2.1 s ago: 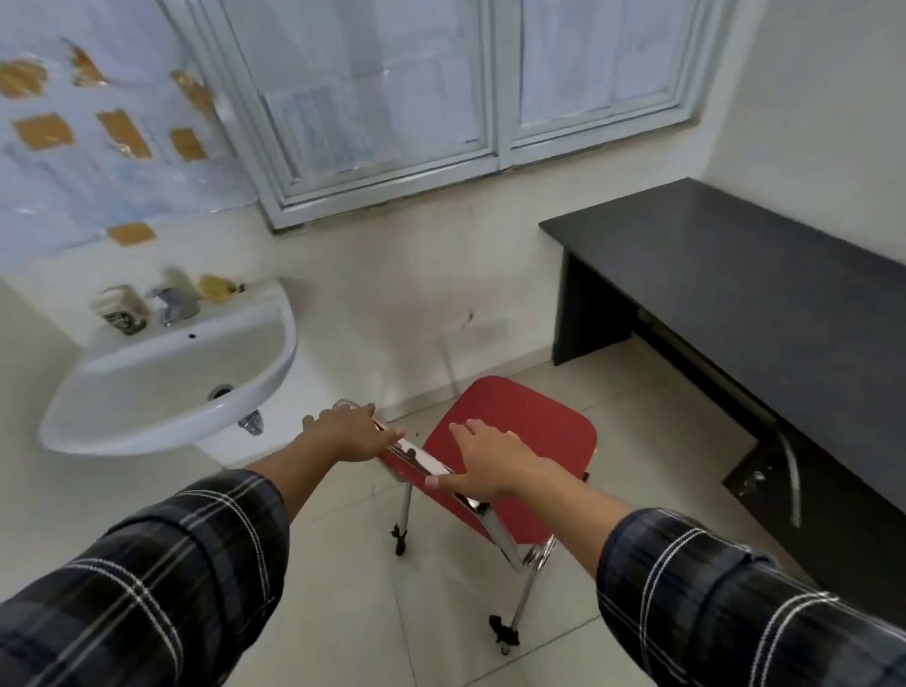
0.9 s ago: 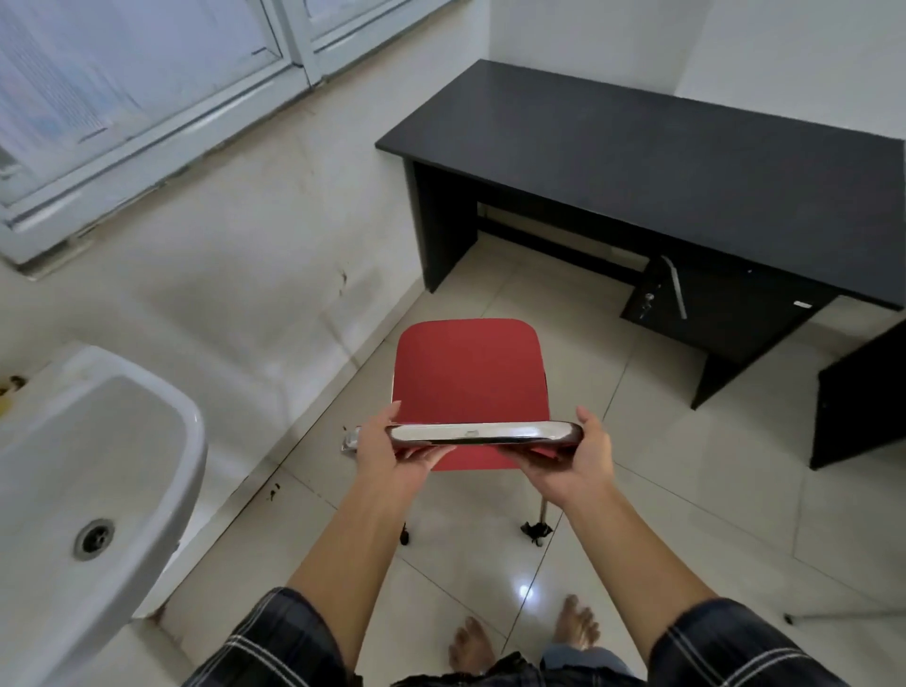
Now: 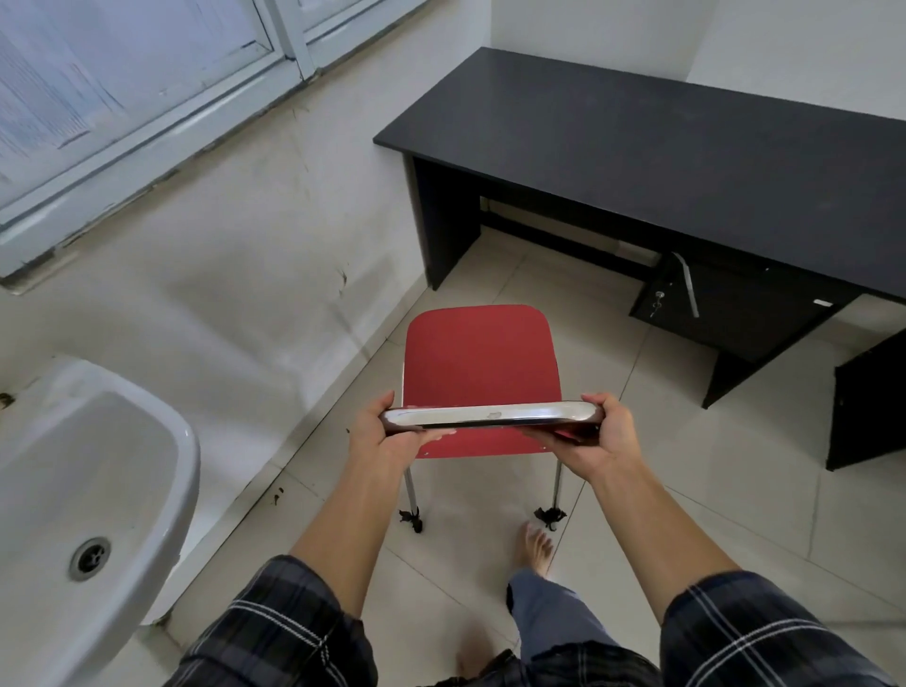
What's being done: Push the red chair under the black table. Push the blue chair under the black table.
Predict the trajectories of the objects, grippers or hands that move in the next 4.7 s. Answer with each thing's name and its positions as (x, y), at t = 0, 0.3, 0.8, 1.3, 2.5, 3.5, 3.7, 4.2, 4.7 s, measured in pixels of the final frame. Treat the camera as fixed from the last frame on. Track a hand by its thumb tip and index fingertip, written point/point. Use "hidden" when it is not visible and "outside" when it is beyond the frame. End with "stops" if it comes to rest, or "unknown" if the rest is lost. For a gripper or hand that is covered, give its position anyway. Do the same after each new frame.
red padded chair with chrome frame: (483, 390) (511, 337) (565, 285) (566, 262) (489, 200) (481, 194) (482, 194) (515, 214) (515, 214)
left hand: (409, 398)/(418, 403) (446, 340)/(451, 345) (512, 275)/(513, 281) (511, 240)/(508, 256) (443, 137)/(441, 143) (435, 100)/(443, 135) (447, 104)/(451, 146) (538, 153)/(504, 154) (851, 297)/(828, 245)
right hand: (568, 400)/(560, 399) (591, 338)/(582, 341) (649, 282)/(637, 288) (637, 250)/(622, 262) (526, 164)/(525, 172) (530, 156)/(521, 173) (535, 156)/(529, 170) (577, 197)/(616, 189) (841, 351)/outside

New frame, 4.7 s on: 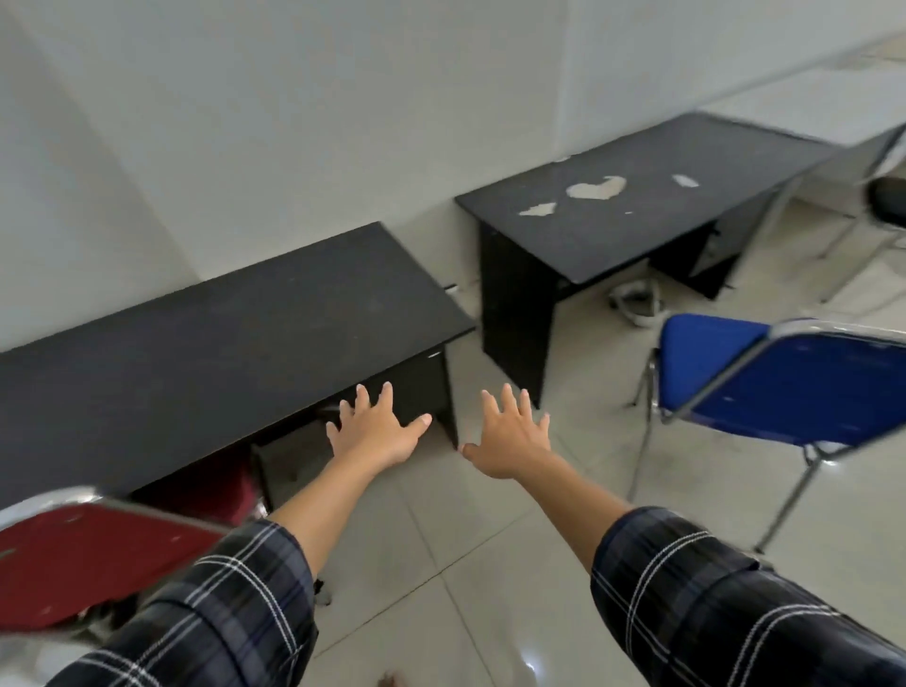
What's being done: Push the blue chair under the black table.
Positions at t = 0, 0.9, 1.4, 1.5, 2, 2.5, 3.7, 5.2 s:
blue padded chair with chrome frame: (764, 385) (764, 385) (780, 368) (778, 367) (779, 368) (783, 365) (770, 309) (707, 258)
left hand: (427, 410)/(384, 379) (835, 339)/(791, 303) (867, 315)/(815, 302) (866, 320)/(813, 319) (822, 318)/(801, 326) (807, 304)/(791, 330) (748, 253)/(737, 273) (696, 229)/(694, 240)
right hand: (461, 441)/(489, 386) (880, 381)/outside outside outside outside outside (891, 286)/(870, 293) (759, 212)/(745, 226)

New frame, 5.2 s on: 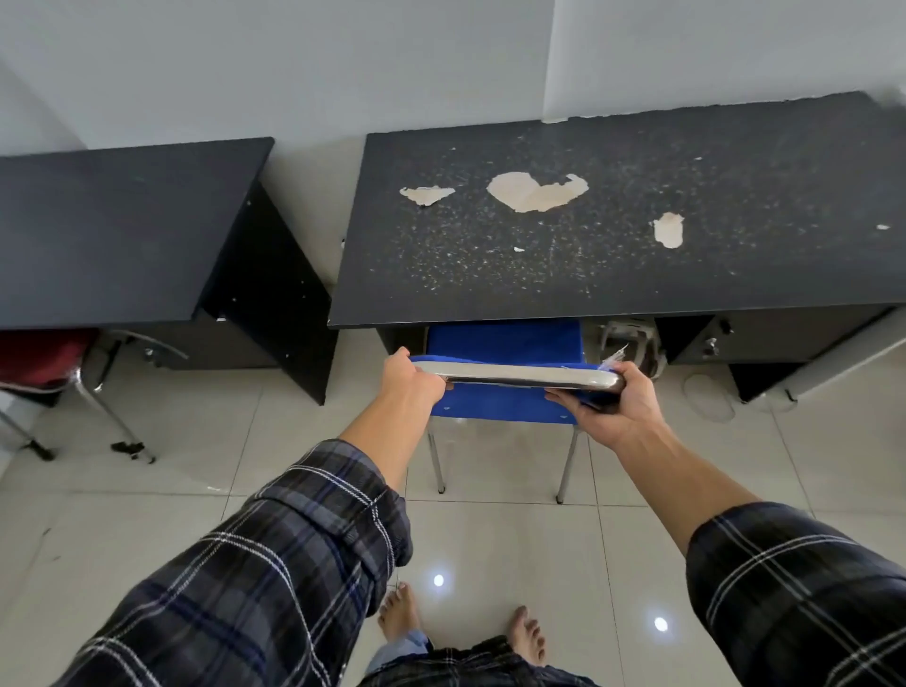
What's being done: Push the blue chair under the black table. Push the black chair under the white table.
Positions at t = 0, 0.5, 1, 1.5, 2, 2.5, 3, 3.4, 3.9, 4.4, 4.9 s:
blue padded chair with chrome frame: (504, 385) (495, 373) (487, 363) (490, 357) (555, 364) stops
left hand: (417, 349)/(420, 361) (412, 330)/(415, 340) (406, 294)/(413, 312) (432, 302)/(435, 305) (547, 264)/(512, 249) outside outside outside unknown
right hand: (596, 367)/(585, 372) (579, 320)/(568, 331) (568, 303)/(558, 316) (578, 306)/(576, 320) (623, 302)/(671, 302) outside outside outside unknown

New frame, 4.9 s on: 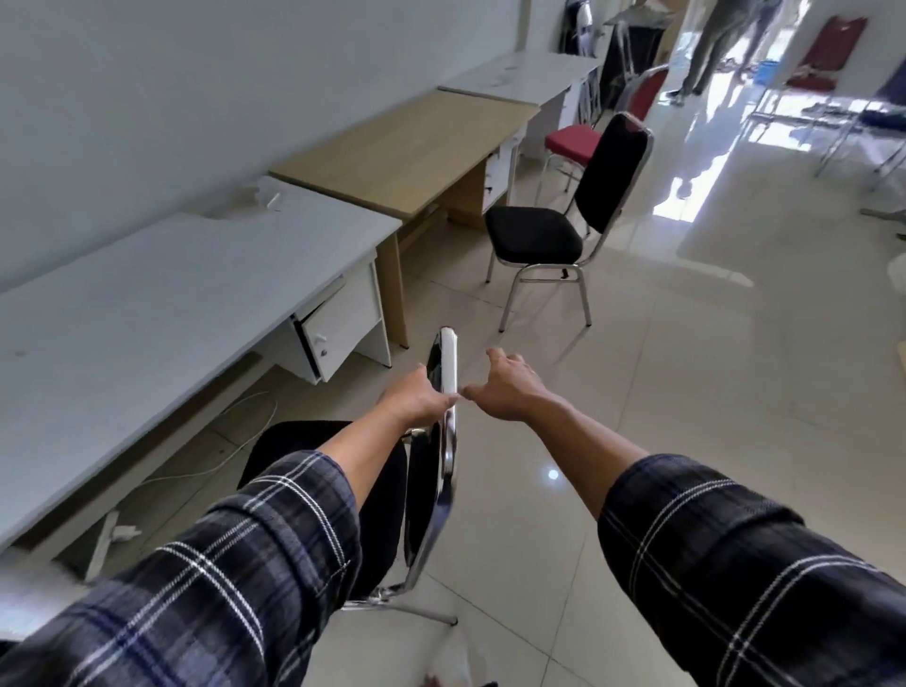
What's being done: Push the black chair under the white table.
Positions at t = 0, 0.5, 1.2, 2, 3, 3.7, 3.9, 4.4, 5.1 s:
black padded chair with chrome frame: (389, 489) (377, 493) (353, 480) (354, 466) (218, 450) (146, 471) (133, 465) (139, 454) (209, 386)
left hand: (463, 391)/(421, 360) (431, 358)/(399, 348) (417, 462)/(438, 479) (410, 460)/(412, 468) (129, 477)/(145, 481) outside/(1, 485) outside (14, 488)/(18, 495) (162, 351)/(136, 374)
right hand: (459, 388)/(492, 354) (425, 358)/(430, 343) (432, 328)/(432, 329) (433, 338)/(429, 348) (254, 362)/(254, 367) (157, 378)/(158, 379) (148, 370)/(153, 373) (154, 368)/(164, 377) (242, 278)/(256, 293)

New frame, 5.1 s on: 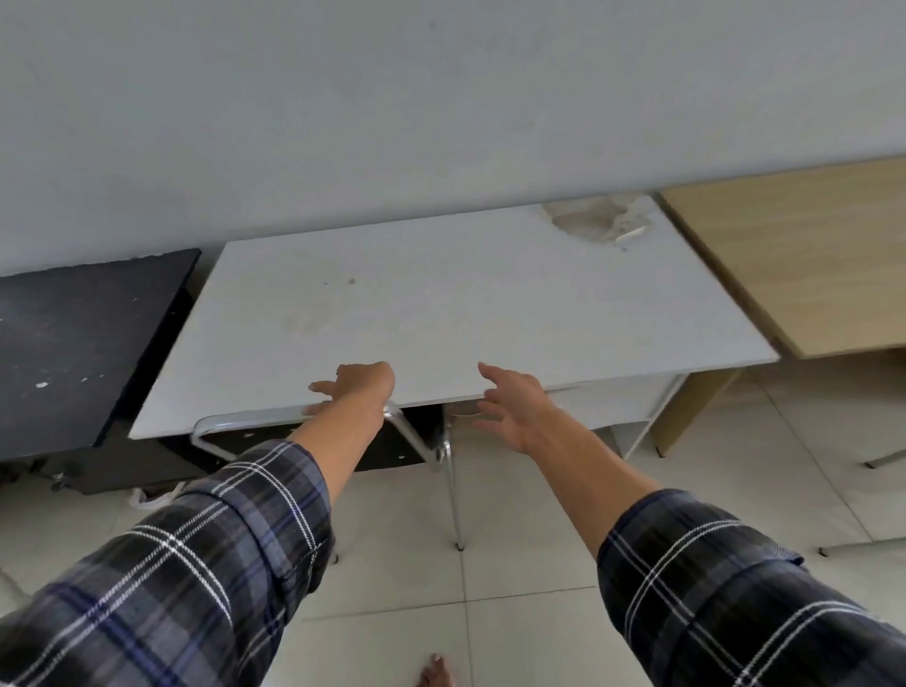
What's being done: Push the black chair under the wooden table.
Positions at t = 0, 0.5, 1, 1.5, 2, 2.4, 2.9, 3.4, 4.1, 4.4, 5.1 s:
left hand: (371, 388)/(350, 387) (884, 395)/(820, 359) outside outside outside outside outside outside outside outside outside
right hand: (476, 370)/(489, 381) outside outside outside outside outside outside outside outside outside outside

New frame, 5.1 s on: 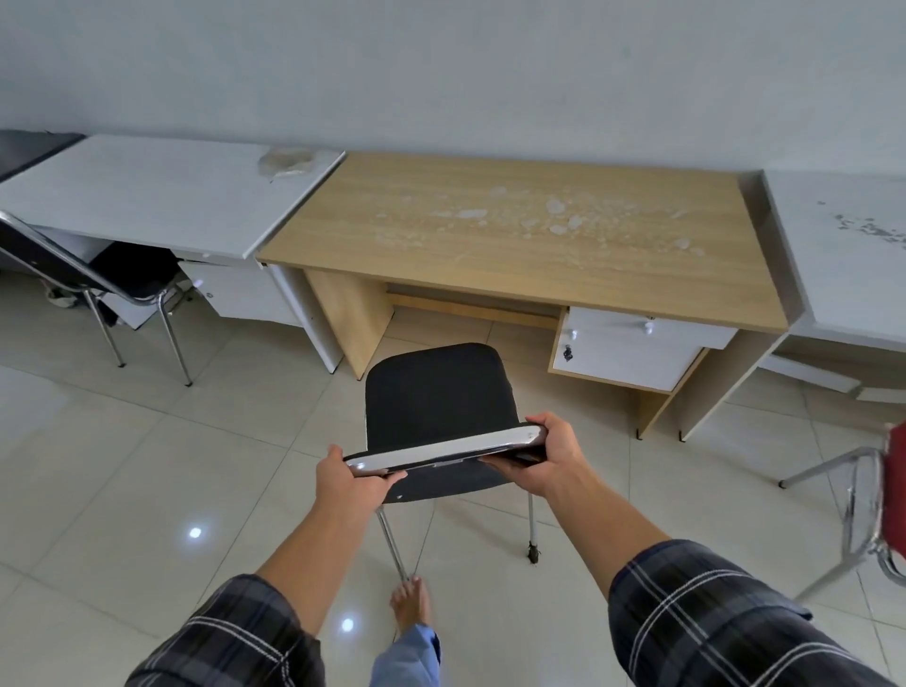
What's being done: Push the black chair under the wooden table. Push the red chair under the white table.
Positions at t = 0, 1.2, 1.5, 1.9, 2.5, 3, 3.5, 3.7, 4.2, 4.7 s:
black padded chair with chrome frame: (443, 428) (370, 304) (362, 287) (358, 276) (383, 278) hidden hidden hidden hidden hidden
red padded chair with chrome frame: (892, 493) (892, 493) (892, 493) (892, 493) (892, 493) (892, 493) (892, 493) (892, 493) outside outside
left hand: (349, 445)/(362, 459) (305, 259)/(313, 272) (311, 243)/(319, 256) (309, 235)/(320, 259) (571, 278)/(556, 286) outside outside outside outside outside
right hand: (514, 424)/(513, 431) (406, 274)/(406, 285) (404, 261)/(402, 272) (411, 265)/(400, 272) (586, 321)/(633, 302) outside outside outside outside outside

